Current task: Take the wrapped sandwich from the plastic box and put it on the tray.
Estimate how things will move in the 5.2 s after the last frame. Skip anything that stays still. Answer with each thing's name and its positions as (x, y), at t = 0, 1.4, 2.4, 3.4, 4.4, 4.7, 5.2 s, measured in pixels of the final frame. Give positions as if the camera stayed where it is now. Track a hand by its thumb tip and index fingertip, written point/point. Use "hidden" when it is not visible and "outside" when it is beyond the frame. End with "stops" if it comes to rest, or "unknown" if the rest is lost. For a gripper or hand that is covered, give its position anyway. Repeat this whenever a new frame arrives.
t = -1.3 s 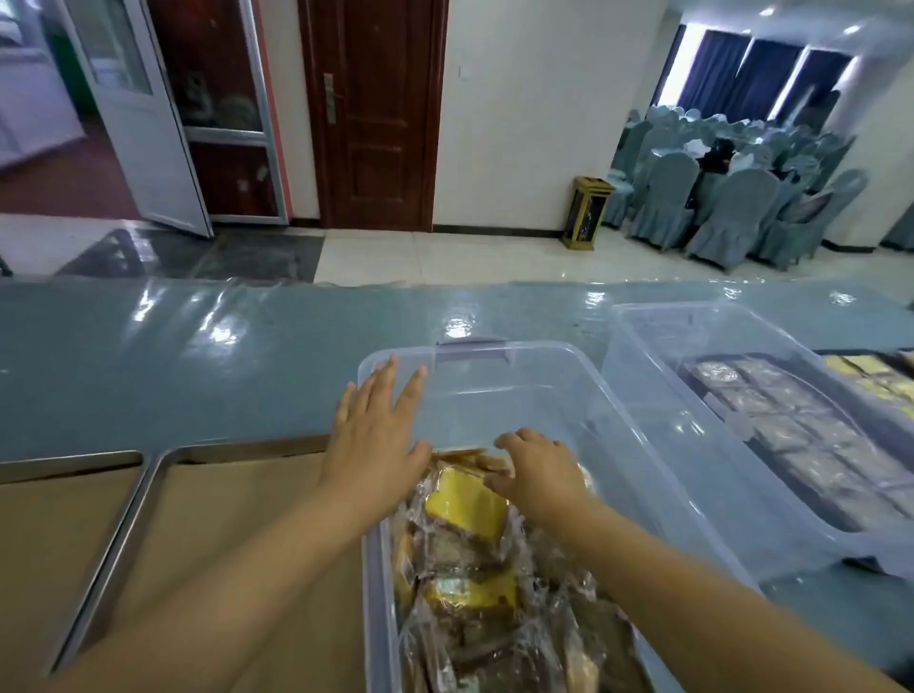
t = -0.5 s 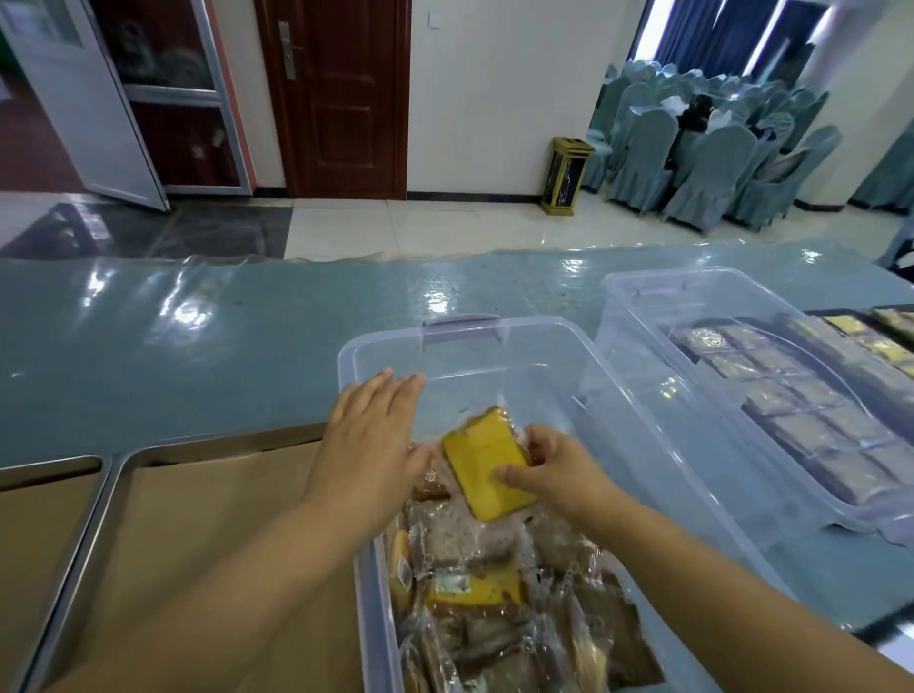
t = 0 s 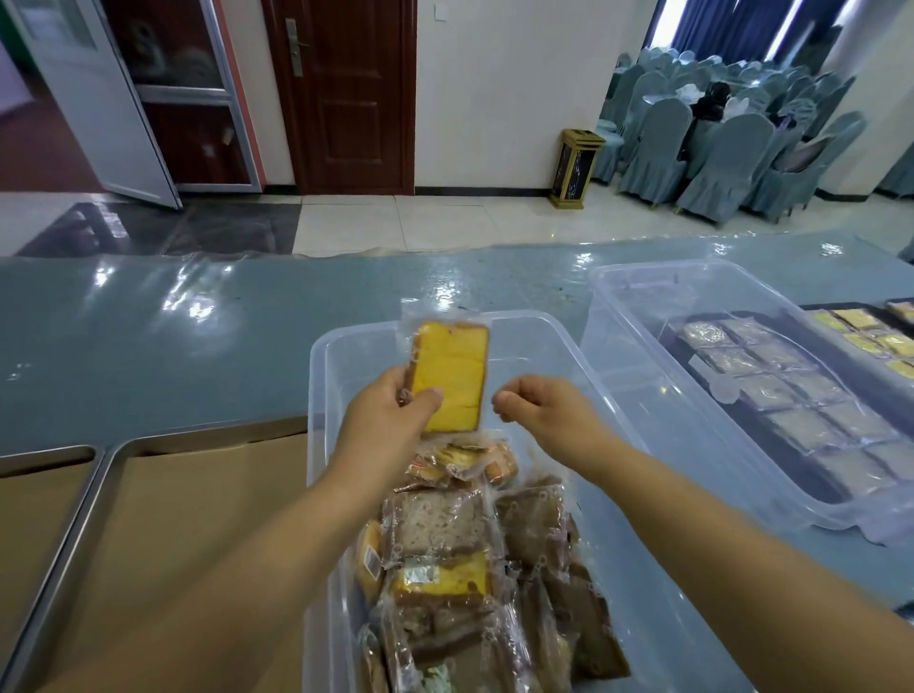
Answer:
bunch of wrapped sandwiches: (448, 374) (432, 384) (357, 345) (360, 351) (91, 379) outside outside
left hand: (438, 384)/(441, 381) (414, 385)/(419, 393) (366, 373)/(323, 356) (367, 378)/(325, 360) (170, 409)/(77, 387) outside outside
right hand: (496, 399)/(492, 403) (543, 390)/(568, 360) (419, 443)/(409, 416) (439, 555)/(416, 497) (235, 373)/(223, 378) outside outside

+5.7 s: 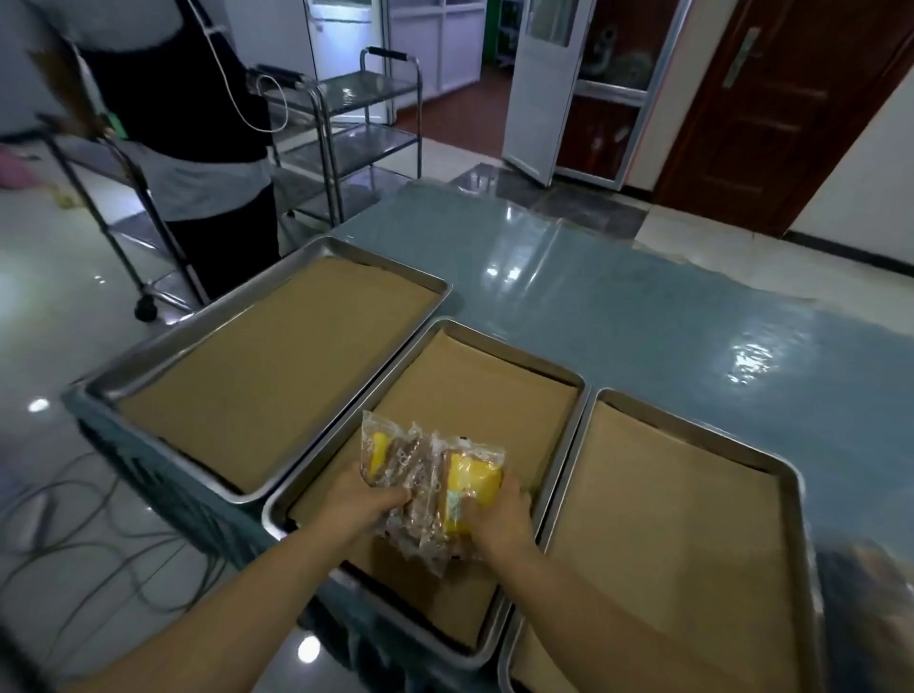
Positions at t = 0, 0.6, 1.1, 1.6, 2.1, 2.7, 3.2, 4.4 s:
bunch of wrapped sandwiches: (428, 486) (417, 509) (425, 520) (383, 479) stops
left hand: (412, 499)/(398, 474) (378, 496)/(390, 436) (416, 460)/(434, 440) (771, 521)/(802, 510) outside outside outside outside
right hand: (463, 495)/(500, 461) (390, 491)/(422, 450) (459, 498)/(464, 477) (830, 599)/(804, 584) outside outside outside outside

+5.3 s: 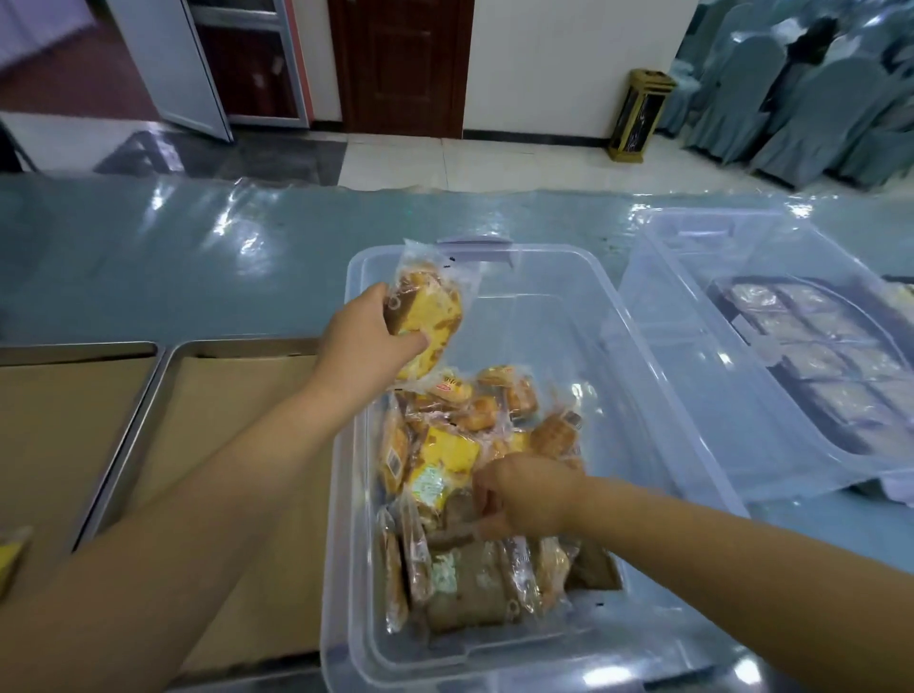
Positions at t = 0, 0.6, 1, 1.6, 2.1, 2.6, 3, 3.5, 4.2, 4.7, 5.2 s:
bunch of wrapped sandwiches: (427, 314) (429, 315) (405, 284) (173, 305) (14, 533) (119, 608) (103, 624) (109, 611) stops
bunch of wrapped sandwiches: hidden hidden hidden hidden hidden hidden hidden hidden (443, 561) (415, 555) (473, 485)
left hand: (428, 333)/(404, 315) (431, 332)/(410, 312) (408, 304)/(384, 275) (163, 331)/(96, 302) (31, 528)/(46, 506) (69, 604)/(49, 579) (79, 572)/(47, 515) (208, 398)/(222, 381) (406, 398)/(417, 392) (397, 395)/(413, 393) (471, 469)/(465, 373)
right hand: (477, 531)/(484, 505) (491, 527)/(479, 468) (506, 398)/(511, 374) (263, 291)/(273, 248) (65, 506)/(67, 489) (120, 678)/(152, 577) (148, 611)/(164, 541) (264, 411)/(266, 387) (453, 526)/(442, 497) (374, 530)/(386, 516) (493, 433)/(487, 427)

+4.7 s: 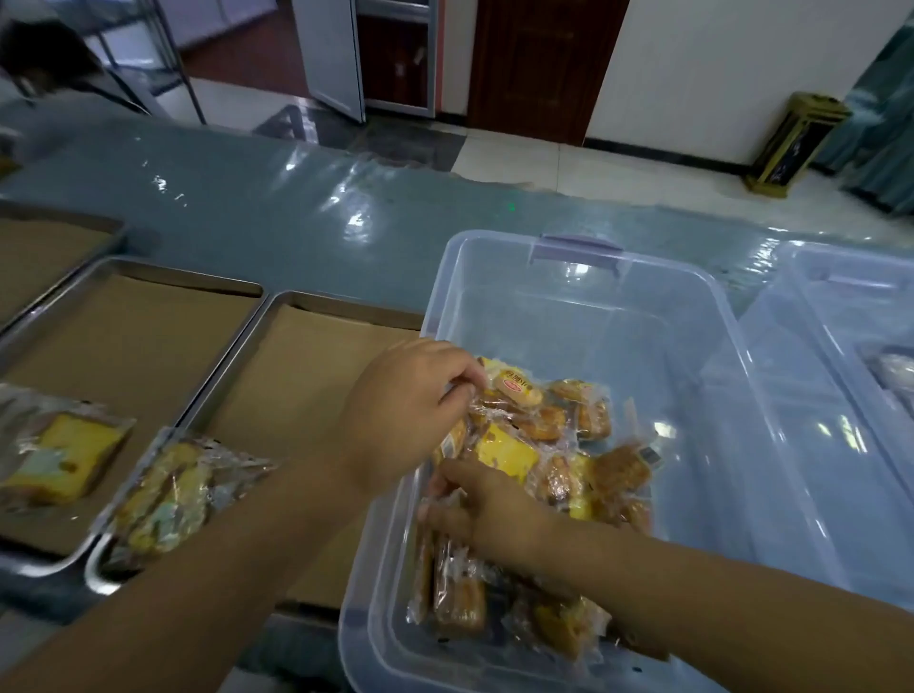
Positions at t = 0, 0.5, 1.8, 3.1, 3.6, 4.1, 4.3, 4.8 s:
bunch of wrapped sandwiches: (450, 550) (524, 488) (513, 315) (417, 232) (310, 313) (219, 411) (193, 416) (199, 385)
left hand: (469, 380)/(486, 382) (531, 477)/(545, 374) (516, 329)/(496, 316) (376, 219)/(367, 215) (154, 289)/(164, 293) (57, 392)/(80, 393) (26, 392)/(48, 383) (28, 352)/(18, 340)
right hand: (415, 511)/(429, 501) (563, 446)/(559, 437) (543, 431)/(549, 426) (560, 313)/(576, 276) (249, 332)/(268, 305) (92, 410)/(105, 399) (78, 406)/(89, 395) (89, 363)/(122, 352)

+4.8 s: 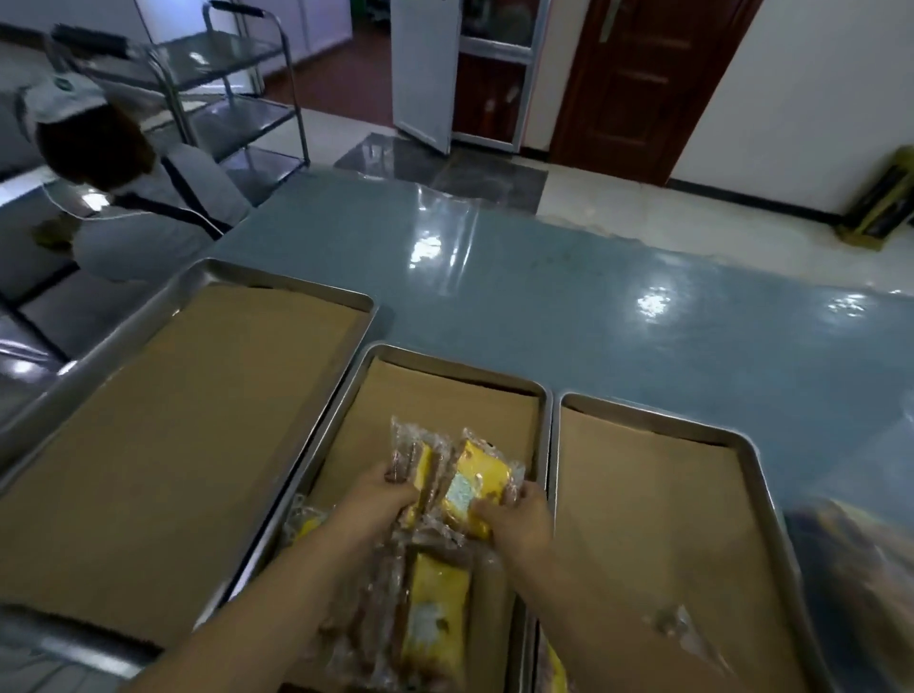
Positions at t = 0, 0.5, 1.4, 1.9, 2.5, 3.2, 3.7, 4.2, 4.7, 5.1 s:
bunch of wrapped sandwiches: (454, 483) (443, 480) (435, 465) stops
left hand: (415, 494)/(408, 482) (397, 474)/(374, 416) (772, 499)/(817, 482) outside outside outside outside outside outside outside
right hand: (468, 506)/(492, 490) (481, 498)/(482, 448) (834, 548)/(831, 486) outside outside outside outside outside outside outside

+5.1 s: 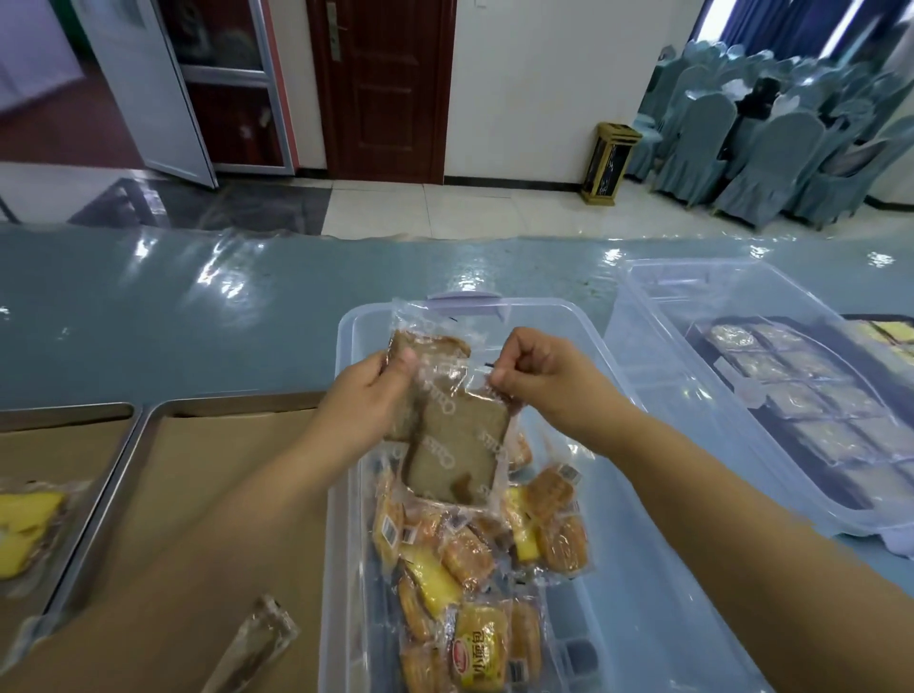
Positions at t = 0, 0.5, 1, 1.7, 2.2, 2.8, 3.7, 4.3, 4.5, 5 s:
bunch of wrapped sandwiches: (440, 407) (416, 357) (417, 367) (476, 403) (484, 402) (447, 388) (438, 369) (272, 356) (173, 416) (76, 583)
left hand: (412, 343)/(419, 369) (423, 364)/(393, 340) (425, 372)/(397, 343) (473, 392)/(461, 359) (486, 418)/(460, 368) (444, 401)/(415, 364) (434, 383)/(402, 354) (286, 377)/(226, 344) (156, 437)/(76, 415) (7, 594)/(6, 581)
right hand: (488, 373)/(504, 377) (468, 449)/(464, 458) (413, 595)/(442, 583) (507, 386)/(515, 379) (544, 335)/(553, 325) (538, 504)/(532, 494) (541, 428)/(551, 427) (349, 350)/(353, 335) (205, 382)/(218, 369) (74, 538)/(83, 533)

